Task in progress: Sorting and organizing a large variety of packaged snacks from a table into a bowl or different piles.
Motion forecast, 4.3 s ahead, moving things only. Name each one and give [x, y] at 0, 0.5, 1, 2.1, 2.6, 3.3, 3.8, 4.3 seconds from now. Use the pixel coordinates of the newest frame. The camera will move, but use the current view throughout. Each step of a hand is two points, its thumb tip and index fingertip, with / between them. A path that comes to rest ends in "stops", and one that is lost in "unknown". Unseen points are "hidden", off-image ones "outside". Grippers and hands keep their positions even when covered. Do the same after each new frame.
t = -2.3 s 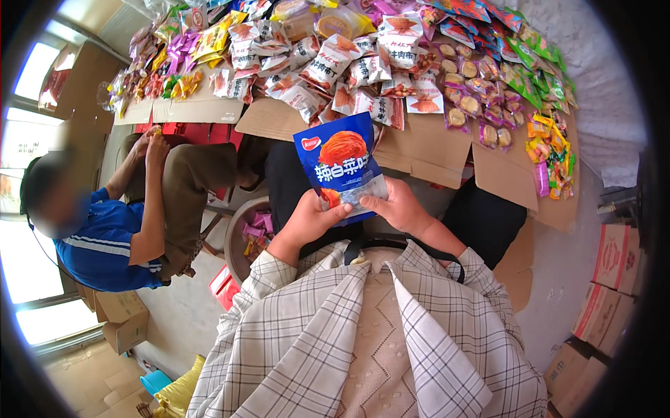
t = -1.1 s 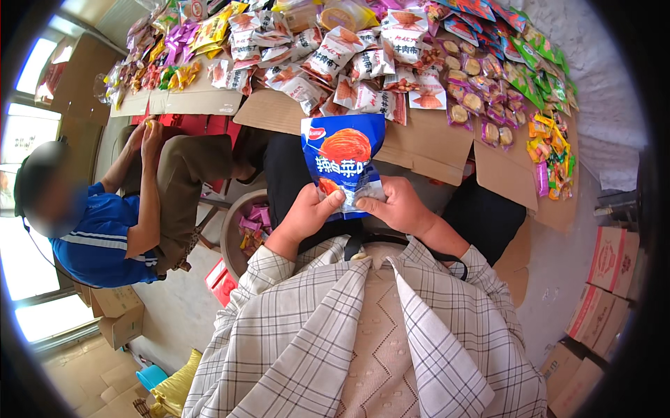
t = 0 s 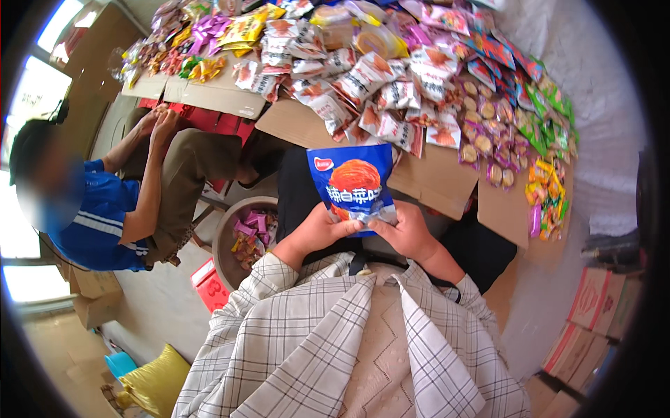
blue spicy cabbage snack bag: [353, 186] [374, 174] outside stops
left hand: [361, 225]/[366, 208] [372, 242]/[369, 235] [367, 234]/[364, 233] [359, 230]/[360, 233] [366, 237]/[368, 240] [321, 190]/[352, 175] stops
right hand: [369, 222]/[371, 211] [401, 194]/[401, 183] [305, 247]/[295, 228] [307, 213]/[300, 203] [317, 206]/[314, 202] [398, 234]/[396, 223] [395, 240]/[393, 225] [395, 240]/[391, 224]

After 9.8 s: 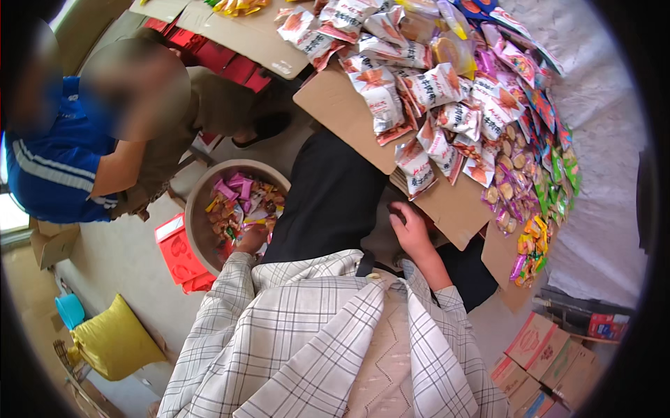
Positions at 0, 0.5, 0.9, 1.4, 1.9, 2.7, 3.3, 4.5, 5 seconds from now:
white beef snack packet: [415, 167] [409, 164] [408, 168] [495, 104] [505, 109] stops
round cake in clear and yellow wrapper: hidden hidden hidden hidden hidden hidden [253, 228] [250, 227] [251, 187]
left hand: [268, 231]/[265, 227] [268, 231]/[266, 227] [264, 229]/[262, 228] [266, 225]/[264, 223] [278, 221]/[275, 220] [265, 232]/[264, 216] [252, 243]/[252, 239] [240, 232]/[243, 231] [240, 194]/[245, 179]
right hand: [390, 221]/[390, 209] [411, 189]/[427, 163] [419, 188]/[426, 161] [491, 108]/[501, 85] [351, 226]/[345, 218] [341, 223]/[332, 220] [342, 222]/[332, 218] [341, 223]/[331, 219] [337, 225]/[331, 215]

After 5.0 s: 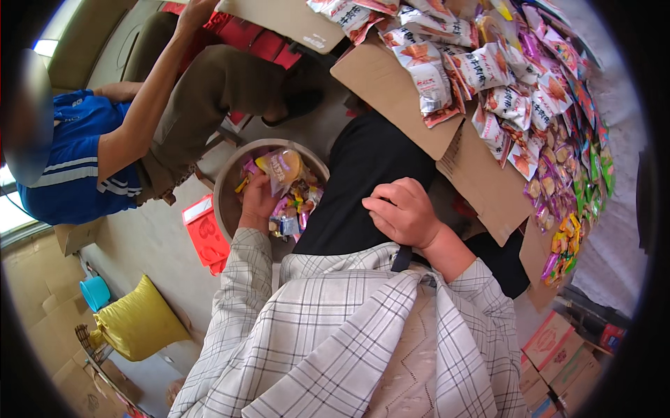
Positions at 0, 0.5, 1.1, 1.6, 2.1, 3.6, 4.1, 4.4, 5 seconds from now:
round cake in clear and yellow wrapper: [281, 168] [384, 167] [431, 160] [538, 43] [522, 33] stops
left hand: [269, 176]/[273, 160] [365, 187]/[367, 144] [380, 183]/[401, 169] [375, 180]/[399, 168] [378, 176]/[397, 172] [303, 249]/[293, 238] [319, 246]/[324, 235] [295, 199]/[290, 191] [309, 237]/[304, 227]
right hand: [375, 212]/[369, 202] [398, 185]/[398, 166] [456, 173]/[452, 156] [549, 65]/[532, 43] [400, 191]/[391, 165] [386, 222]/[378, 194] [389, 218]/[391, 191] stops

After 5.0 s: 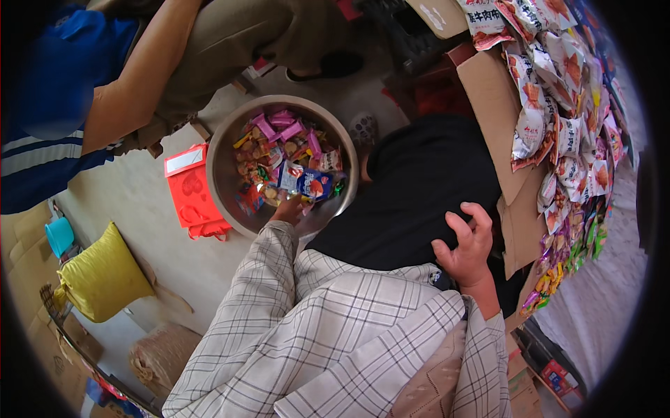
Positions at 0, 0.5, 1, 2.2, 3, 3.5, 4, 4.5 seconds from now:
blue spicy cabbage snack bag: [305, 181] [301, 170] [280, 184] [579, 120] [613, 75] stops
left hand: [306, 212]/[301, 197] [314, 164]/[302, 168] [285, 189]/[285, 185] [467, 238]/[486, 209] [466, 230]/[487, 213] [466, 206]/[477, 188] [472, 212]/[481, 194] [479, 230]/[486, 211]
right hand: [433, 238]/[448, 215] [433, 239]/[448, 219] [431, 236]/[446, 215] [609, 191]/[604, 163] [445, 247]/[451, 222] [443, 231]/[448, 215] [473, 235]/[485, 222] [472, 236]/[490, 219]

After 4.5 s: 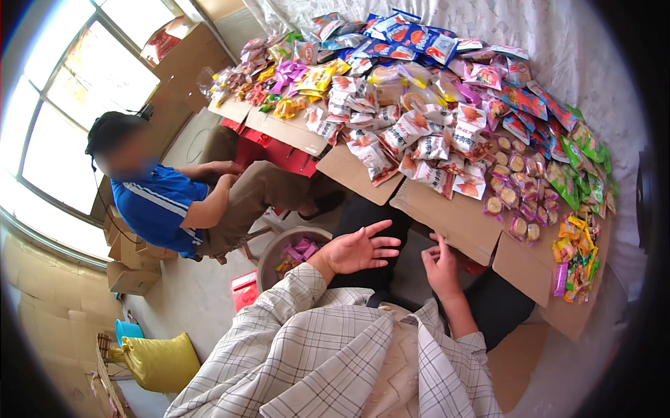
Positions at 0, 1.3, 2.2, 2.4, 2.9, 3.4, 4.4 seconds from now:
left hand: [363, 227]/[392, 222] [370, 226]/[401, 224] [369, 223]/[401, 223] [368, 222]/[400, 222] [365, 223]/[399, 224] [351, 221]/[385, 228] [356, 223]/[390, 233]
right hand: [424, 255]/[434, 235] [404, 286]/[408, 272] [401, 293]/[401, 280] [398, 305]/[399, 300] [406, 323]/[408, 323] [396, 335]/[393, 334] [471, 257]/[482, 255]

